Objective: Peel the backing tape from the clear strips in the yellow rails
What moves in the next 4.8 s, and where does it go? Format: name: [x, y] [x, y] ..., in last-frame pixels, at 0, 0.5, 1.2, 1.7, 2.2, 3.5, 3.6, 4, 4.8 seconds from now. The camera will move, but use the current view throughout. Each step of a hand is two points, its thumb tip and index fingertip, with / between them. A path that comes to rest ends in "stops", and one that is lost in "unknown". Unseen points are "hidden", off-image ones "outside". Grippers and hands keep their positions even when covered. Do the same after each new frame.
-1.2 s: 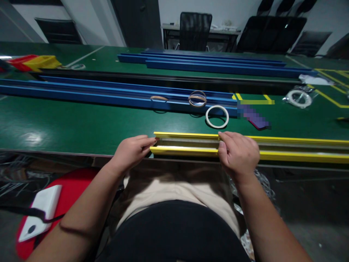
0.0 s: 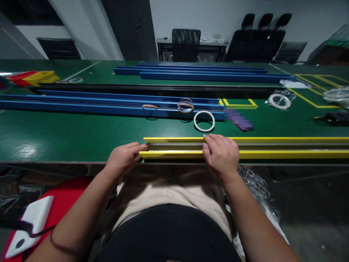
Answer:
long yellow channel rail: [254, 148] [260, 148] [268, 149] [262, 148] [259, 150] [257, 149] stops

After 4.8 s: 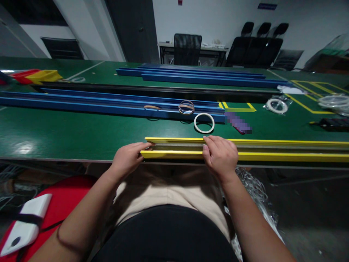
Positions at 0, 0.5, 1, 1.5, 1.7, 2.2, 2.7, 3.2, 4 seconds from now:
long yellow channel rail: [254, 151] [253, 151] [254, 150] [254, 150] [254, 150] [255, 150] [258, 152] [266, 156] [280, 157]
white backing tape strip: hidden hidden hidden hidden hidden hidden hidden [159, 146] [202, 144]
left hand: [139, 154]/[152, 146] [139, 154]/[151, 147] [142, 152]/[150, 146] [140, 155]/[152, 145] [140, 155]/[152, 147] [140, 154]/[151, 147] [142, 152]/[152, 147] [152, 145]/[151, 147] [203, 158]/[191, 144]
right hand: [204, 147]/[203, 138] [204, 146]/[203, 138] [204, 146]/[203, 138] [204, 147]/[203, 138] [204, 147]/[203, 138] [204, 147]/[203, 138] [205, 147]/[203, 138] [187, 144]/[185, 140] [212, 142]/[215, 145]

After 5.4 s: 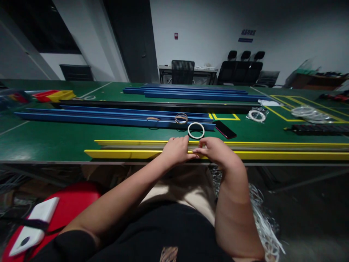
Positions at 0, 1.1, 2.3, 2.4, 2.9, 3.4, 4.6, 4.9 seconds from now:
long yellow channel rail: [221, 151] [196, 152] [177, 153] [176, 153] [176, 153] [168, 154] [152, 153] [152, 152]
white backing tape strip: [195, 150] [195, 142] [200, 146] [201, 144] [200, 144] [209, 141] [205, 143] [205, 144]
left hand: [198, 157]/[188, 142] [164, 156]/[162, 139] [166, 158]/[163, 140] [162, 158]/[160, 139] [184, 159]/[181, 138] [197, 157]/[186, 147] [184, 159]/[181, 140] [198, 160]/[189, 146]
right hand: [195, 148]/[200, 150] [198, 140]/[195, 138] [199, 144]/[201, 143] [200, 145]/[200, 144] [200, 143]/[199, 141] [209, 143]/[200, 139] [209, 146]/[199, 142] [204, 144]/[201, 142]

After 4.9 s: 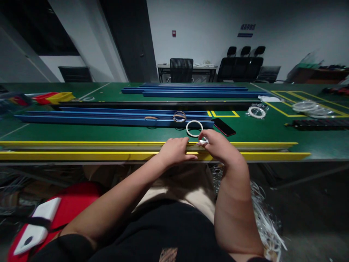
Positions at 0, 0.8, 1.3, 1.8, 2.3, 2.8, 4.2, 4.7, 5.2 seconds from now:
long yellow channel rail: [150, 151] [131, 150] [127, 151] [132, 151] [114, 151] [111, 151] stops
white backing tape strip: [203, 142] [206, 143] [204, 138] [205, 139] [204, 141] [206, 141] [211, 141] [249, 131] hidden
left hand: [196, 158]/[188, 144] [152, 156]/[149, 141] [175, 158]/[173, 139] [193, 160]/[189, 143] [164, 159]/[163, 142] [166, 158]/[166, 138] [174, 157]/[171, 142] stops
right hand: [202, 142]/[199, 140] [207, 144]/[200, 142] [202, 143]/[199, 143] [204, 142]/[201, 138] [206, 144]/[201, 140] [210, 143]/[201, 138] [215, 143]/[208, 139] [255, 116]/[255, 119] unknown

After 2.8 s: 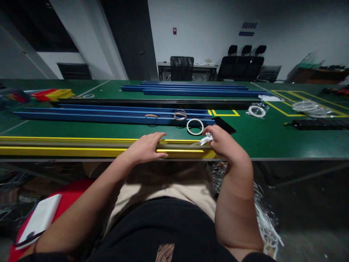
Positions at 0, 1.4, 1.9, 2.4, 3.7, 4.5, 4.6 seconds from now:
white backing tape strip: [207, 139] [211, 138] [250, 128] hidden [231, 230] stops
left hand: [167, 155]/[167, 135] [174, 154]/[172, 140] stops
right hand: [211, 141]/[202, 136] [216, 140]/[209, 137] [256, 114]/[256, 116] unknown

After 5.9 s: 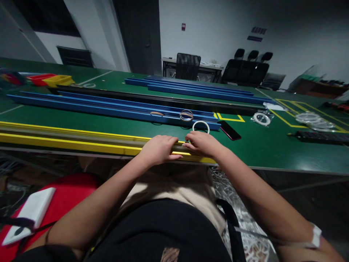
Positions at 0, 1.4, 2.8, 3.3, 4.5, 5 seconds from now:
long yellow channel rail: [108, 143] [116, 142] [156, 150] [158, 149] [155, 147] [161, 148]
left hand: [181, 157]/[177, 143] [168, 151]/[163, 139] [148, 154]/[144, 139] [147, 154]/[144, 139] [164, 153]/[162, 139] [160, 152]/[172, 153]
right hand: [184, 144]/[188, 143] [190, 159]/[189, 143] [195, 159]/[190, 143] [195, 159]/[190, 144] [186, 159]/[184, 136] [190, 160]/[192, 145]

